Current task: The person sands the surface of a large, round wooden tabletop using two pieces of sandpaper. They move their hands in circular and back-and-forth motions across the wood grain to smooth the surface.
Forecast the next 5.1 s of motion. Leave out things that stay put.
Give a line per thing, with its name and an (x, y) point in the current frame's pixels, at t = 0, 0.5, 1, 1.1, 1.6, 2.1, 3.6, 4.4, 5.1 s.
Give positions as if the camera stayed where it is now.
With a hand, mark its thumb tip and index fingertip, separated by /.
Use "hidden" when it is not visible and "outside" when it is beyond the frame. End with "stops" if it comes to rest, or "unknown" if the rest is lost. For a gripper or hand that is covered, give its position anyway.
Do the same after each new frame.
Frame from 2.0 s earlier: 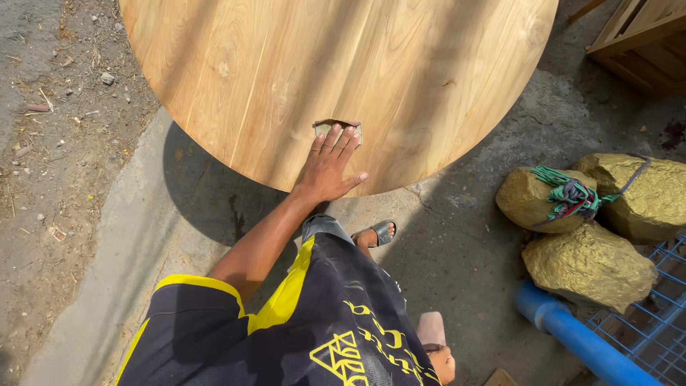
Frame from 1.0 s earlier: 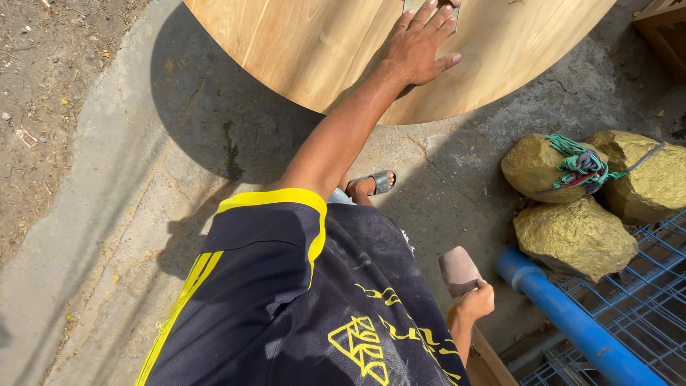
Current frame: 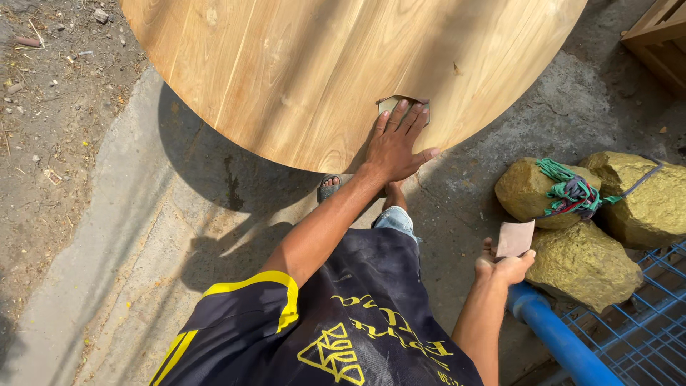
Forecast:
small beige folded sandpaper: (403, 109) (440, 64) outside outside outside outside (325, 114) (330, 114) (392, 90)
blue-backed sandpaper sheet: (514, 239) outside outside outside outside outside (505, 12) (434, 119) (485, 42)
left hand: (439, 150)/(426, 109) (478, 102)/(466, 61) outside outside outside (516, 17)/outside (373, 122)/(339, 102) (375, 116)/(340, 99) (442, 73)/(400, 74)
right hand: (530, 241)/(521, 247) (569, 19)/(580, 5) (559, 9)/(568, 0) (556, 11)/outside (559, 25)/outside (555, 28)/outside (472, 40)/(503, 2) (425, 135)/(438, 97) (482, 64)/(479, 23)

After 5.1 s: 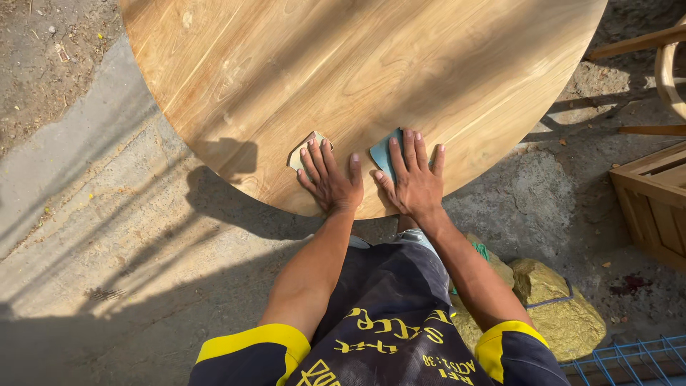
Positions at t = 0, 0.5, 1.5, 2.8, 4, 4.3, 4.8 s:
small beige folded sandpaper: (310, 152) (311, 148) (313, 150) (329, 165) (327, 168) (327, 171) (321, 172)
blue-backed sandpaper sheet: (392, 153) (419, 116) (443, 29) (459, 50) outside (497, 15) (448, 39)
left hand: (358, 157)/(324, 141) (359, 156)/(326, 141) (360, 155)/(329, 140) (370, 156)/(335, 157) stops
right hand: (378, 171)/(398, 134) (408, 128)/(434, 97) (419, 53)/(441, 16) (447, 73)/(456, 32) outside (470, 41)/outside (430, 65)/(452, 19)

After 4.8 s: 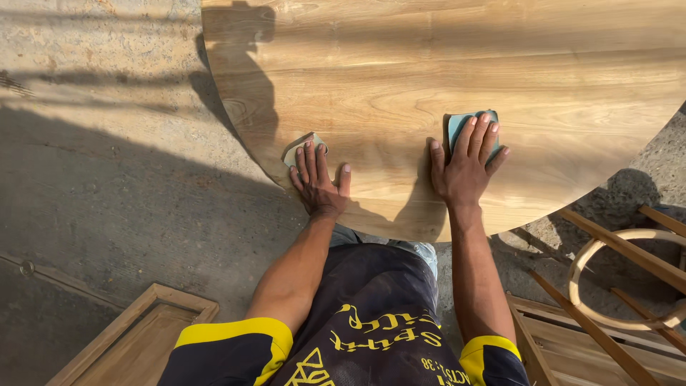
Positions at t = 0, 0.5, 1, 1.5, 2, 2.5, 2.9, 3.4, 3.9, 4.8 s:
small beige folded sandpaper: (305, 152) (300, 153) (299, 157) (302, 157) (306, 112) (325, 118) (329, 111) (283, 100) (246, 81) (268, 41)
blue-backed sandpaper sheet: (473, 132) (405, 132) (448, 125) (390, 130) (545, 117) (542, 115) (538, 115) (536, 118) (533, 117) (544, 110)
left hand: (350, 169)/(322, 150) (348, 170)/(320, 150) (344, 170)/(319, 151) (329, 172)/(327, 156) (338, 134)/(319, 104) (372, 135)/(340, 107) (371, 128)/(336, 101) (337, 104)/(297, 86) (303, 78)/(264, 67) (312, 67)/(284, 39)
right hand: (447, 141)/(486, 119) (378, 146)/(410, 123) (412, 130)/(450, 112) (386, 159)/(401, 130) (529, 127)/(567, 115) (525, 123)/(561, 109) (520, 121)/(556, 109) (518, 121)/(555, 110) (517, 122)/(554, 111) (526, 124)/(558, 111)

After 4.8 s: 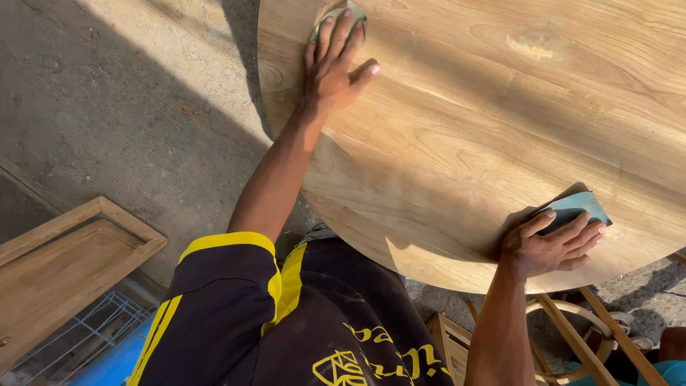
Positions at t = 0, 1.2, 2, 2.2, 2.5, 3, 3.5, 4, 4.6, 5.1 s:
small beige folded sandpaper: (340, 24) (252, 42) (338, 128) (478, 201) (292, 174) (345, 198) (412, 237) (422, 251) (362, 216) (297, 146)
blue-backed sandpaper sheet: (576, 212) (570, 215) (601, 219) (599, 218) (602, 220) (601, 221) (603, 227) (597, 230) (596, 226) (584, 225)
left hand: (375, 71)/(357, 27) (302, 56)/(273, 32) (394, 144)/(356, 120) (508, 234)/(488, 195) (338, 175)/(304, 161) (379, 216)/(357, 191) (433, 261)/(414, 230) (453, 280)/(426, 243) (405, 231)/(373, 204) (346, 163)/(312, 140)
right hand: (555, 218)/(586, 217) (552, 214)/(585, 215) (582, 229)/(618, 213) (583, 233)/(618, 214) (580, 228)/(619, 216) (572, 224)/(617, 216) (574, 228)/(617, 217) (572, 234)/(615, 222) (568, 229)/(612, 221) (559, 225)/(601, 224)

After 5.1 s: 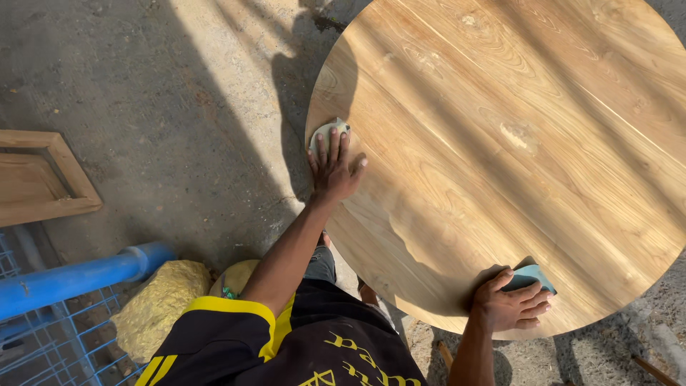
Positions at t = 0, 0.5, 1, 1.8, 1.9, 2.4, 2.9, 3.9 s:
small beige folded sandpaper: (330, 136) (321, 91) (324, 94) (408, 202) (406, 202) (405, 208) (410, 211) (404, 208)
blue-backed sandpaper sheet: (527, 281) (522, 275) (523, 279) (478, 250) (537, 282) (495, 273) (512, 284) (480, 302)
left hand: (363, 164)/(342, 138) (354, 120)/(338, 95) (357, 119)/(339, 96) (432, 232)/(418, 203) (430, 232)/(417, 203) (431, 234)/(418, 206) stops
right hand: (511, 274)/(539, 285) (503, 268)/(533, 279) (504, 268)/(532, 281) (463, 262)/(484, 248) (513, 282)/(537, 275) (479, 275)/(503, 268) (497, 279)/(517, 282) (468, 296)/(492, 304)

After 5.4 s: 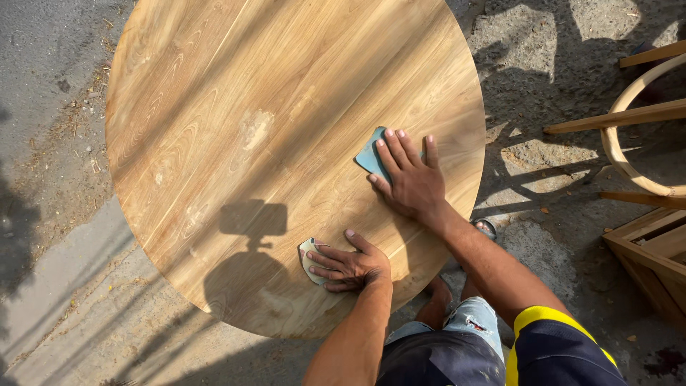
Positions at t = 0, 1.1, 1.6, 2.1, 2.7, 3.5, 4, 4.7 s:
small beige folded sandpaper: (316, 261) (315, 258) (312, 257) (315, 259) (312, 258) (338, 246) (424, 119) (307, 161)
blue-backed sandpaper sheet: (377, 154) (416, 60) (395, 77) (353, 140) (359, 140) (398, 62) (404, 13) outside
left hand: (351, 230)/(317, 243) (346, 232)/(314, 247) (346, 231)/(312, 245) (346, 232)/(313, 247) (343, 231)/(312, 246) (382, 223)/(342, 235) (483, 113)/(435, 107) (327, 126)/(306, 149)
right hand: (373, 171)/(383, 135) (398, 89)/(425, 48) (387, 103)/(400, 68) (352, 160)/(353, 124) (362, 163)/(359, 125) (392, 95)/(395, 54) (407, 36)/(400, 2) (389, 20)/outside

